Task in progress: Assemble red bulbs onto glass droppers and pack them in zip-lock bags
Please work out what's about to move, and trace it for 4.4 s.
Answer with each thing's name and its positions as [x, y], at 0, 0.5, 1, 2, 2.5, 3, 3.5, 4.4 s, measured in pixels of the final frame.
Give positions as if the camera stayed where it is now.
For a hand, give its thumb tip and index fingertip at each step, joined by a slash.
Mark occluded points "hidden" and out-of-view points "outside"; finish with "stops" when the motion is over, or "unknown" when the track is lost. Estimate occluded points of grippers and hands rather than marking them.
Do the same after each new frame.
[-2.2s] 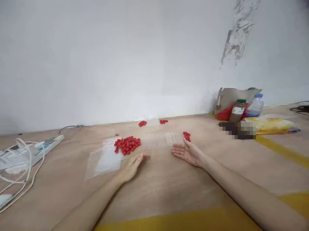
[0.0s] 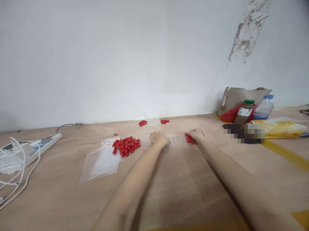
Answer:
red rubber bulb: hidden [192, 132] [194, 126] [164, 152] [164, 154] [165, 156] [164, 156] [165, 150]
clear glass dropper tube: hidden hidden [156, 138] [156, 152] [156, 155] [157, 156] [157, 157] [157, 154]
left hand: [168, 139]/[162, 137] [170, 138]/[165, 136] [154, 143]/[153, 146] [150, 155]/[153, 154] [149, 157]/[154, 157] [148, 158]/[155, 159] [149, 159]/[154, 160] [154, 159]/[158, 155]

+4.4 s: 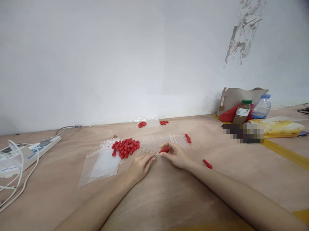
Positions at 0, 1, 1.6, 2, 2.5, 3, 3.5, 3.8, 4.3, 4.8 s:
red rubber bulb: [164, 150] [187, 134] [196, 133] [203, 134] [186, 131] stops
red rubber bulb: [208, 164] [208, 164] [209, 165] hidden hidden hidden [166, 159] [164, 157] [165, 158] [167, 160]
clear glass dropper tube: [156, 155] [191, 140] [198, 143] [205, 142] [189, 139] stops
clear glass dropper tube: hidden hidden hidden hidden hidden [163, 139] [156, 157] [156, 158] [158, 159] [158, 161]
left hand: [153, 160]/[157, 156] [154, 161]/[155, 152] [152, 156]/[152, 159] [171, 140]/[167, 141] [173, 141]/[168, 139] [162, 144]/[160, 147] [145, 161]/[153, 157] [147, 161]/[154, 158] [148, 163]/[156, 159] [148, 165]/[158, 160]
right hand: [160, 155]/[160, 150] [188, 133]/[190, 131] [202, 163]/[202, 155] [201, 138]/[204, 139] [188, 136]/[191, 141] [188, 135]/[191, 139] [166, 166]/[164, 157] [164, 162]/[162, 161] stops

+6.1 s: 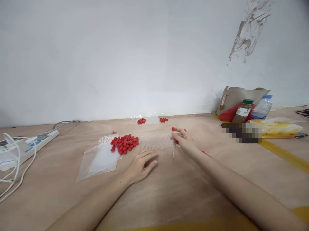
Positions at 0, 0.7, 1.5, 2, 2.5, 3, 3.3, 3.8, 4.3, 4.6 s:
red rubber bulb: [174, 130] [182, 130] stops
red rubber bulb: [206, 153] [206, 153] [202, 154] [174, 139] [167, 148] [168, 151] [168, 152] [166, 154] [167, 150] [171, 136]
clear glass dropper tube: [173, 148] [185, 138] [188, 140] stops
clear glass dropper tube: hidden hidden hidden [164, 140] [158, 150] [159, 152] [160, 153] [159, 155] [159, 152] [163, 149]
left hand: [156, 162]/[161, 155] [154, 162]/[157, 163] [179, 139]/[174, 136] [159, 143]/[159, 145] [151, 152]/[155, 151] [150, 154]/[157, 153] [151, 155]/[157, 154] [153, 156]/[158, 156] [154, 157]/[159, 154] [157, 158]/[160, 152]
right hand: [172, 133]/[172, 130] [186, 132]/[188, 130] [198, 155]/[199, 150] [173, 143]/[172, 143] [166, 152]/[163, 151] [166, 153]/[164, 154] [166, 155]/[164, 155] [164, 157]/[162, 157] [164, 154]/[162, 152] [169, 140]/[169, 135]

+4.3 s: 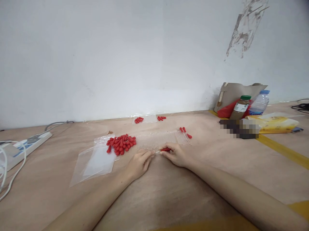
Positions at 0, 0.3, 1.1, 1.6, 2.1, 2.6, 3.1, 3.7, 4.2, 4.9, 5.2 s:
red rubber bulb: [165, 150] [168, 135] [181, 129] [183, 130] stops
red rubber bulb: [189, 136] [189, 136] [190, 136] [191, 136] [192, 134] [192, 130] [191, 128] [190, 125] [164, 150] [165, 154] [164, 156]
clear glass dropper tube: [157, 152] [161, 149] [185, 137] stops
clear glass dropper tube: hidden hidden hidden hidden hidden hidden hidden [154, 136] [156, 151] [157, 154] [157, 156]
left hand: [152, 157]/[157, 154] [155, 158]/[158, 152] [154, 157]/[155, 152] [153, 158]/[155, 152] [151, 154]/[152, 150] [157, 137]/[152, 137] [156, 137]/[152, 137] [153, 139]/[152, 141] [151, 155]/[153, 155] [149, 157]/[155, 157] [148, 157]/[156, 157]
right hand: [162, 153]/[160, 152] [166, 139]/[167, 134] [182, 129]/[184, 129] [188, 135]/[192, 136] [189, 134]/[191, 136] [189, 131]/[189, 132] unknown

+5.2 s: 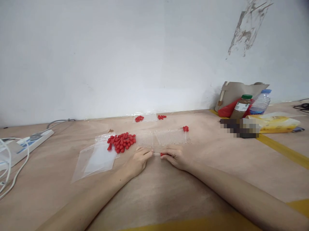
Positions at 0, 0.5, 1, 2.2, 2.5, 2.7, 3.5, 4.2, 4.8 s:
red rubber bulb: [164, 154] [162, 154] [160, 151] [189, 126] [189, 127] stops
clear glass dropper tube: [157, 154] [156, 155] [156, 152] [192, 134] [191, 135] [191, 137] hidden hidden hidden
left hand: [148, 155]/[155, 155] [148, 156]/[154, 157] [152, 154]/[154, 155] [153, 154]/[154, 149] [153, 154]/[154, 150] [153, 154]/[154, 152] [153, 154]/[154, 155] [136, 139]/[135, 138] [137, 131]/[136, 133]
right hand: [162, 157]/[159, 156] [161, 157]/[157, 156] [161, 153]/[156, 150] [187, 128]/[188, 127] [185, 128]/[187, 127] [188, 128]/[189, 130] [185, 134]/[189, 135] [185, 132]/[189, 133] [188, 127]/[191, 129]

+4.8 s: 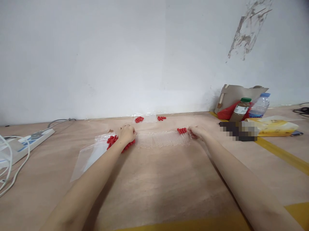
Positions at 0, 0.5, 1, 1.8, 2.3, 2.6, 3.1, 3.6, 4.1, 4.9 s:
red rubber bulb: [133, 133] [144, 145] [145, 148] [146, 154] [148, 156] [147, 157] [148, 160] [162, 134] [183, 129] [184, 128]
clear glass dropper tube: [189, 130] [187, 121] [156, 147] [154, 153] [156, 156] [155, 157] [156, 159] [168, 138] [187, 136] [187, 135]
left hand: [136, 132]/[135, 134] [142, 143]/[145, 142] [149, 150]/[149, 147] [151, 155]/[153, 156] [153, 159]/[154, 159] [153, 159]/[154, 160] [154, 161]/[156, 162] [148, 151]/[147, 143] [149, 153]/[151, 152] [150, 155]/[153, 156]
right hand: [187, 129]/[190, 131] [186, 123]/[186, 125] [164, 148]/[160, 148] [161, 154]/[159, 157] [162, 156]/[165, 161] [159, 157]/[161, 165] [159, 157]/[161, 165] [172, 141]/[172, 145] [186, 134]/[188, 133] unknown

